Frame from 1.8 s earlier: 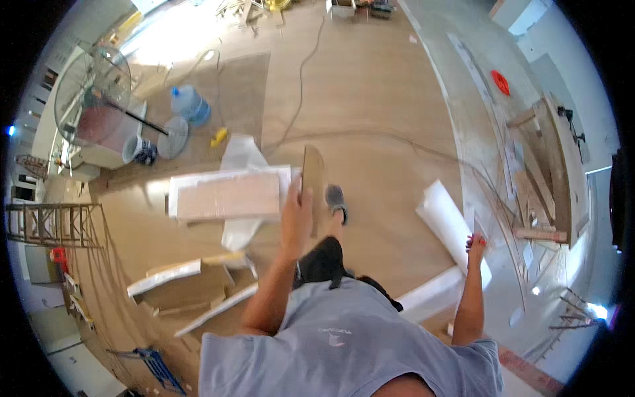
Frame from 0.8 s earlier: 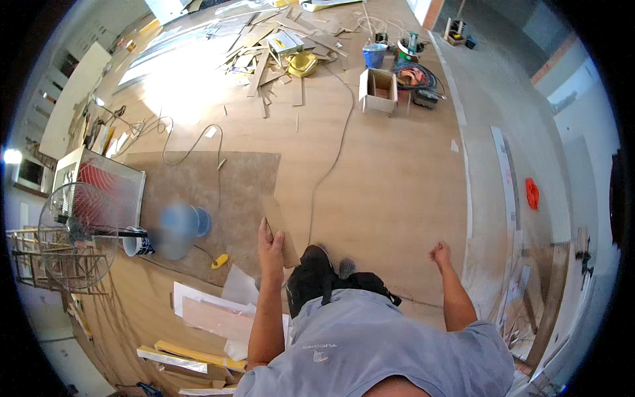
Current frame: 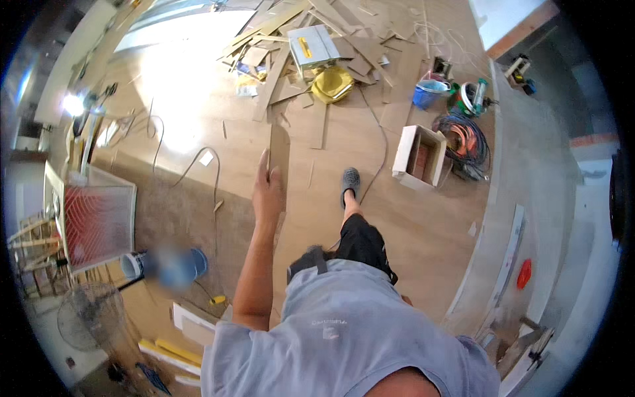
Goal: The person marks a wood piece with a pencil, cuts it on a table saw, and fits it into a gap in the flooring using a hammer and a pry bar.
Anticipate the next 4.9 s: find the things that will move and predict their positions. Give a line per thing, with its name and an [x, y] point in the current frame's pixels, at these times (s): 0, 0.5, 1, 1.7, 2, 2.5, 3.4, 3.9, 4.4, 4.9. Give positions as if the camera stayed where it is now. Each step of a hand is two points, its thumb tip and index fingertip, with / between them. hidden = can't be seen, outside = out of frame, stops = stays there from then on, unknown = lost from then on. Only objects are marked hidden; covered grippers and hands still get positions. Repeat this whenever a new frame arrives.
small wood flooring piece with curved end: [279, 164] [276, 81] [287, 51] [293, 44] [293, 44] [295, 42] [296, 45] [297, 46] [296, 41] [299, 35]
red pencil: hidden [429, 98] [345, 46] [319, 28] [310, 22] [311, 33] [311, 36] [311, 37] [311, 34] [307, 29]
left hand: [276, 173]/[267, 156] [275, 81]/[267, 77] [285, 51]/[283, 50] [294, 43]/[293, 41] [295, 41]/[295, 39] [294, 41]/[295, 39] [295, 43]/[296, 41] [296, 44]/[296, 42] [294, 41]/[294, 37] [298, 31]/[290, 28]
right hand: [394, 299]/[396, 298] [427, 96]/[425, 99] [340, 48]/[341, 48] [310, 33]/[313, 35] [310, 25]/[311, 24] [305, 37]/[307, 36] [307, 39]/[308, 39] [306, 41]/[308, 40] [306, 38]/[308, 37] [302, 34]/[303, 31]

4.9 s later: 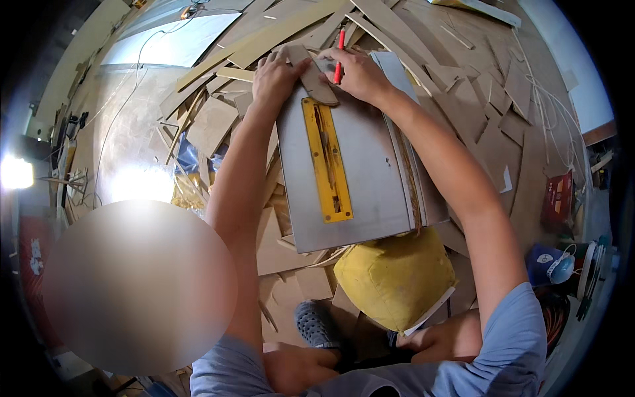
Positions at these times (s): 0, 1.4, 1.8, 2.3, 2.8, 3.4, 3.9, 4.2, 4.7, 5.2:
small wood flooring piece with curved end: [312, 75] [333, 87] [332, 89] [326, 93] [324, 95] [323, 99] [319, 93] [317, 93] [317, 99] [318, 101]
red pencil: [339, 57] [349, 89] [347, 91] [344, 96] [343, 97] [342, 99] [338, 91] [337, 91] [338, 98] [339, 98]
left hand: [308, 62]/[285, 50] [334, 71]/[333, 51] [331, 76]/[331, 50] [326, 81]/[322, 52] [322, 83]/[315, 55] [320, 86]/[313, 56] [315, 79]/[306, 53] [312, 80]/[302, 54] [309, 85]/[299, 57] [311, 87]/[302, 57]
right hand: [319, 74]/[325, 63] [330, 99]/[339, 84] [328, 104]/[336, 86] [326, 107]/[333, 92] [326, 110]/[332, 95] [327, 114]/[330, 95] [324, 107]/[324, 87] [321, 108]/[324, 90] [322, 116]/[326, 97] [324, 116]/[328, 99]

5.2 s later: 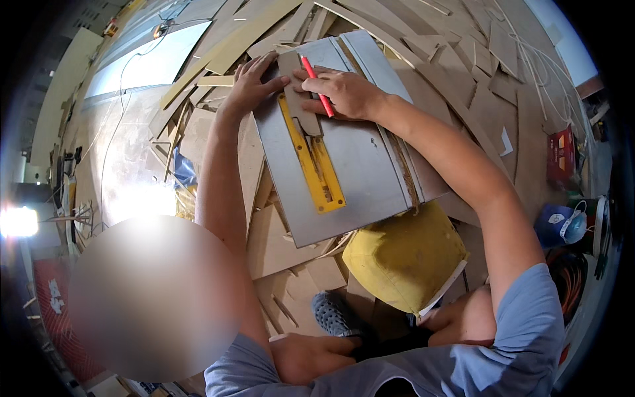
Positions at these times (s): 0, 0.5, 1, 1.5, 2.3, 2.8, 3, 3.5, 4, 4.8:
small wood flooring piece with curved end: [298, 92] [295, 82] [299, 85] [275, 73] [227, 109] [234, 118] [239, 120] [264, 143] [276, 150] [281, 157]
red pencil: [316, 86] [312, 75] [316, 79] [301, 50] [312, 71] [304, 58] [324, 18] [363, 50] [360, 51] [357, 54]
left hand: [289, 80]/[274, 52] [286, 68]/[274, 46] [290, 70]/[280, 47] [259, 66]/[234, 59] [208, 132]/[199, 130] [231, 145]/[225, 126] [246, 136]/[232, 121] [280, 156]/[254, 131] [290, 165]/[264, 143] [293, 171]/[271, 153]
right hand: [305, 107]/[306, 89] [299, 96]/[300, 77] [303, 97]/[304, 78] [290, 70]/[289, 55] [288, 55]/[309, 65] [297, 40]/[306, 55] [315, 18]/[316, 23] [352, 52]/[353, 46] [352, 56]/[353, 51] unknown

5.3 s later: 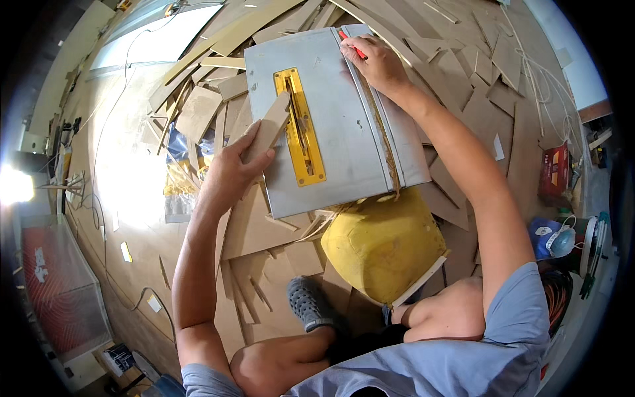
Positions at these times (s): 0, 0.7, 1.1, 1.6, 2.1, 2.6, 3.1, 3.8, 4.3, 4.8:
small wood flooring piece with curved end: [266, 133] [267, 129] [262, 131] [259, 123] [261, 128] [255, 122] [256, 126] [256, 130] [232, 116] [70, 91]
red pencil: [351, 45] [351, 45] [351, 45] [352, 45] [354, 44] [352, 45] [352, 45] [352, 46] [419, 73] [520, 148]
left hand: [270, 153]/[254, 124] [273, 151]/[254, 122] [264, 156]/[252, 121] [258, 149]/[251, 113] [257, 154]/[252, 116] [248, 148]/[250, 110] [245, 153]/[250, 115] [242, 153]/[252, 116] [241, 144]/[219, 107] [66, 121]/[61, 118]
right hand: [344, 50]/[347, 47] [344, 50]/[347, 47] [344, 49]/[347, 47] [344, 50]/[347, 45] [345, 49]/[347, 46] [345, 49]/[347, 45] [345, 49]/[347, 46] [345, 50]/[347, 46] [319, 27]/[331, 32] [415, 74]/[406, 79]

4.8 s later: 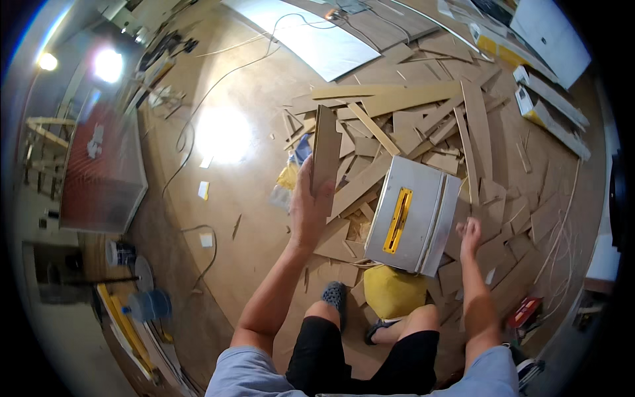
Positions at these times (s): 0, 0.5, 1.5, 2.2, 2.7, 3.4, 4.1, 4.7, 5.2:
small wood flooring piece with curved end: [325, 154] [85, 350] outside outside outside outside [120, 395] [104, 374] [95, 356]
red pencil: [467, 290] [469, 347] outside outside outside outside [116, 390] [101, 369] [94, 352]
left hand: [326, 182]/[306, 157] [110, 389]/[94, 352] outside outside outside outside outside [105, 378]/[104, 376] [96, 361]/[95, 358]
right hand: [465, 218]/[460, 216] [452, 364]/[454, 360] outside outside outside outside [117, 391]/[118, 390] [102, 369]/[102, 370] [94, 353]/[94, 353]

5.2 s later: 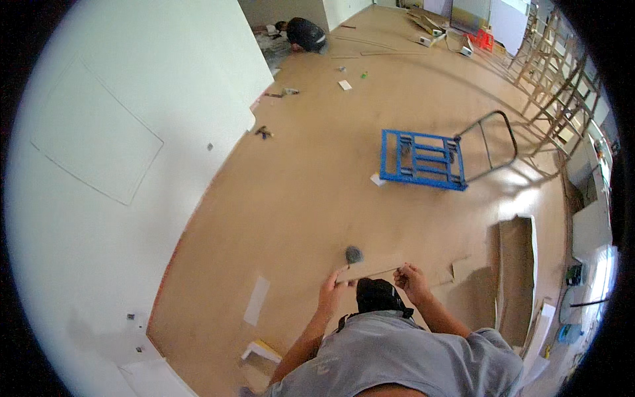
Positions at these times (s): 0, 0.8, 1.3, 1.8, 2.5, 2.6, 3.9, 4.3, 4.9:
small wood flooring piece with curved end: [369, 268] [290, 112] [288, 83] [273, 73] [270, 64] [268, 66] [261, 107] [256, 109] [260, 106]
red pencil: [406, 268] [370, 129] [320, 78] [287, 57] [276, 54] [278, 56] [278, 90] stops
left hand: [344, 283]/[346, 268] [277, 122]/[278, 116] [276, 89]/[278, 86] [264, 78]/[263, 78] [267, 65]/[264, 65] [266, 65]/[263, 65] [261, 108]/[259, 107] stops
right hand: [402, 267]/[399, 271] [364, 137]/[365, 141] [316, 88]/[316, 93] [285, 65]/[286, 69] [274, 61]/[276, 64] [276, 62]/[277, 66] [280, 97]/[281, 96] [277, 95]/[278, 93] [265, 101]/[265, 101]

